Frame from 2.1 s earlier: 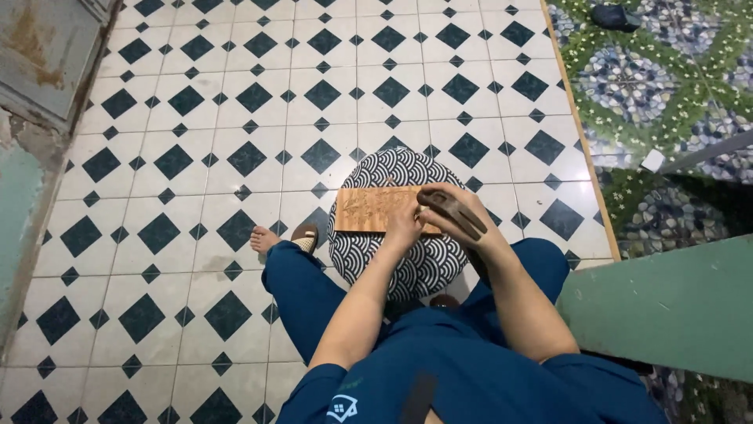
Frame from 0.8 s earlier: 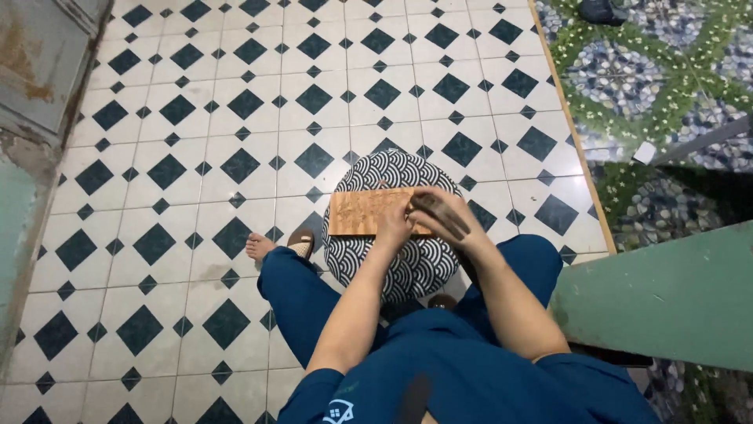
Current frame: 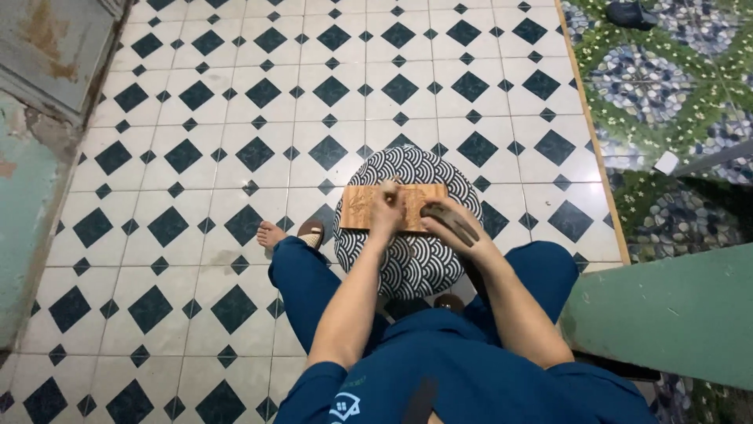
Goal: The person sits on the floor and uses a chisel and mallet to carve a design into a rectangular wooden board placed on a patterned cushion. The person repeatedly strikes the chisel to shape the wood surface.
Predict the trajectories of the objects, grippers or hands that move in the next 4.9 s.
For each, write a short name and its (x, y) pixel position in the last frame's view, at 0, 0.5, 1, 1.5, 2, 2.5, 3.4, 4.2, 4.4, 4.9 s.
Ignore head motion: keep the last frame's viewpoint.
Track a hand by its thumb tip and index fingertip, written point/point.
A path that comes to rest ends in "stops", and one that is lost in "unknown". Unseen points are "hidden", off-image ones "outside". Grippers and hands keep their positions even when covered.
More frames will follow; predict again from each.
claw hammer with dark handle: (451, 223) (456, 214) (461, 220) (468, 215) (477, 226) (456, 225) (467, 227) (462, 217) stops
wood-handled chisel: (389, 192) (416, 205) (415, 208) (421, 212) (418, 212) (409, 209) (404, 208) (416, 210) (406, 206) (420, 209)
left hand: (406, 193)/(399, 191) (426, 205)/(419, 205) (425, 208)/(416, 205) (430, 214)/(425, 208) (424, 205)/(421, 207) (418, 210)/(412, 208) (417, 207)/(411, 210) (425, 212)/(421, 204) (415, 205)/(407, 200) (433, 215)/(423, 211)
right hand: (420, 223)/(422, 201) (424, 206)/(423, 182) (424, 219)/(421, 203) (426, 224)/(421, 203) (455, 231)/(440, 215) (425, 229)/(421, 209) (432, 237)/(437, 222) (422, 226)/(424, 204) (421, 226)/(427, 210) (425, 222)/(427, 203)

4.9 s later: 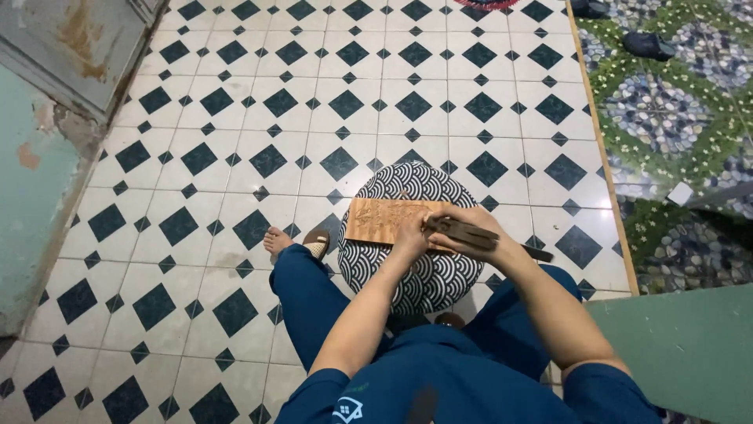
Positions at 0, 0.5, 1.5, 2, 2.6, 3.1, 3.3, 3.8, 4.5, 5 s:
claw hammer with dark handle: (466, 233) (466, 232) (465, 230) (463, 237) (445, 239) (445, 242) (453, 244) (464, 236) (466, 235) (474, 231)
wood-handled chisel: (426, 223) (427, 225) (426, 223) (416, 227) (411, 229) (410, 225) (408, 221) (407, 218) (427, 227) (423, 214)
left hand: (439, 229)/(429, 225) (439, 222)/(432, 222) (440, 227)/(432, 220) (428, 226)/(418, 219) (417, 227)/(414, 219) (418, 226)/(412, 213) (418, 225)/(409, 218) (419, 225)/(413, 223) (442, 231)/(432, 225) (435, 218)/(429, 214)
right hand: (429, 236)/(432, 217) (432, 238)/(437, 222) (426, 232)/(427, 214) (426, 237)/(423, 211) (410, 241)/(411, 224) (409, 247)/(414, 231) (419, 249)/(426, 237) (432, 239)/(440, 230) (429, 238)/(432, 217) (445, 237)/(441, 212)

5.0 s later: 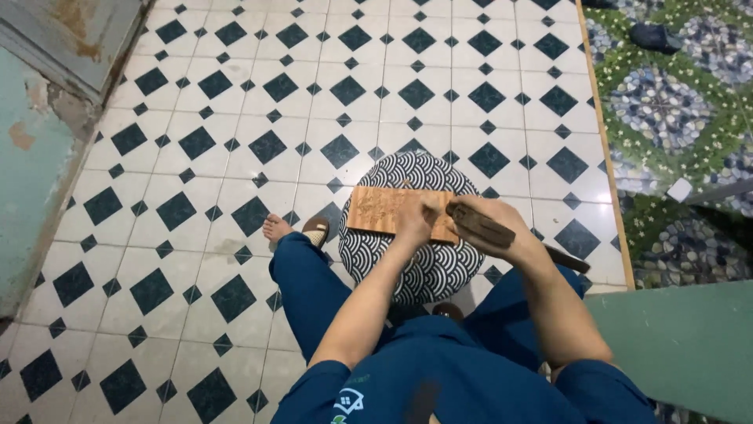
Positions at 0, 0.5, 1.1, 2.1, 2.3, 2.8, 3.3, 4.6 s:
claw hammer with dark handle: (482, 225) (467, 227) (475, 231) (463, 247) (464, 233) (464, 228) (461, 229) (459, 241)
wood-handled chisel: (428, 206) (430, 214) (423, 219) (402, 215) (408, 215) (423, 219) (411, 213) (419, 220)
left hand: (440, 210)/(435, 207) (445, 222)/(435, 214) (432, 220)/(425, 217) (419, 215)/(410, 216) (423, 214)/(414, 214) (430, 218)/(424, 215) (420, 212)/(409, 211) (424, 224)/(421, 217)
right hand: (453, 230)/(449, 205) (439, 232)/(437, 209) (442, 229)/(449, 225) (429, 243)/(425, 226) (431, 236)/(425, 215) (419, 226)/(424, 209) (434, 229)/(423, 205) (428, 229)/(423, 212)

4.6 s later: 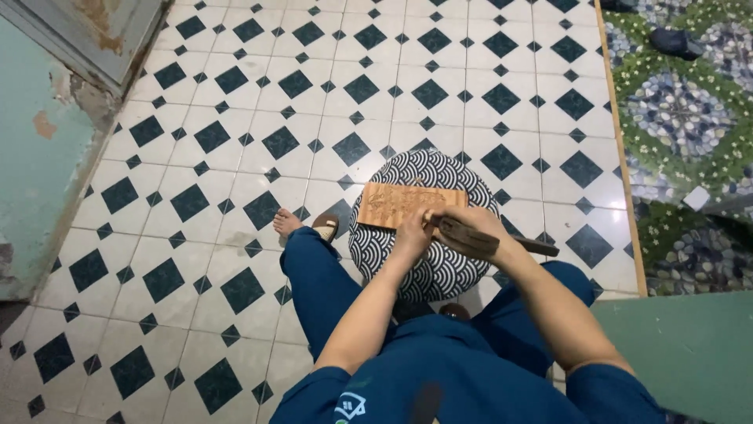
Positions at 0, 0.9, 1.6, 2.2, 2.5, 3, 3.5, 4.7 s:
claw hammer with dark handle: (468, 238) (484, 233) (488, 237) (485, 240) (483, 237) (488, 241) (494, 248) (494, 245)
wood-handled chisel: (428, 218) (444, 220) (444, 217) (444, 225) (444, 226) (441, 216) (433, 209) (402, 203)
left hand: (434, 222)/(431, 215) (451, 223)/(449, 216) (447, 222)/(448, 214) (448, 224)/(449, 218) (450, 227)/(451, 219) (446, 218)/(444, 211) (442, 214)/(436, 209) (422, 197)/(412, 198)
right hand: (437, 226)/(433, 209) (452, 228)/(450, 211) (458, 235)/(452, 216) (449, 234)/(444, 214) (450, 234)/(448, 214) (457, 239)/(450, 219) (467, 247)/(460, 229) (463, 245)/(457, 229)

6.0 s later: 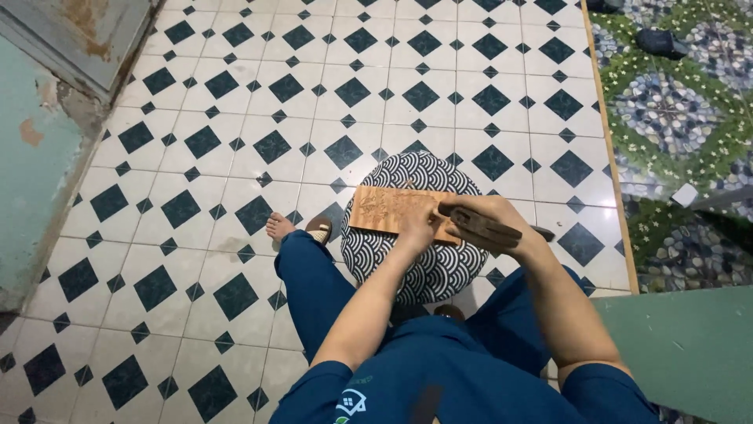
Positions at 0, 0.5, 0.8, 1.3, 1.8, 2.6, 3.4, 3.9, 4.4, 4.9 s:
claw hammer with dark handle: (482, 227) (469, 219) (462, 219) (465, 221) (470, 218) (479, 205) (470, 213) (482, 198) (486, 189) (478, 192)
right hand: (447, 224)/(439, 204) (436, 217)/(431, 199) (431, 220)/(427, 201) (439, 216)/(435, 202) (446, 212)/(438, 195) (445, 207)/(443, 190) (446, 204)/(446, 184) (448, 206)/(445, 185) (452, 196)/(451, 170) (441, 199)/(437, 180)

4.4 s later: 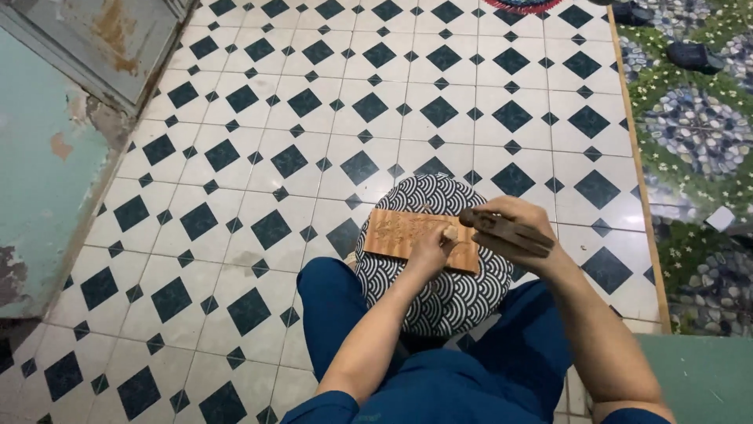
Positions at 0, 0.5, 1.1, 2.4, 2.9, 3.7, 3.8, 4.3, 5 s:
claw hammer with dark handle: (508, 232) (501, 235) (494, 236) (474, 250) (481, 232) (490, 244) (495, 232) (479, 227) (475, 226)
wood-handled chisel: (449, 234) (452, 236) (445, 239) (421, 225) (437, 233) (416, 220) (436, 228) (435, 223) (437, 221)
left hand: (458, 242)/(451, 236) (458, 245)/(453, 233) (453, 238)/(445, 237) (435, 227)/(426, 225) (441, 238)/(442, 237) (434, 226)/(425, 223) (446, 250)/(439, 229) (444, 235)/(437, 221) (448, 228)/(441, 221)
right hand: (473, 237)/(471, 210) (460, 240)/(457, 220) (455, 239)/(452, 221) (445, 246)/(445, 234) (435, 229)/(436, 206) (459, 255)/(462, 235) (456, 237)/(458, 216) (440, 225)/(439, 207) (435, 229)/(436, 211)

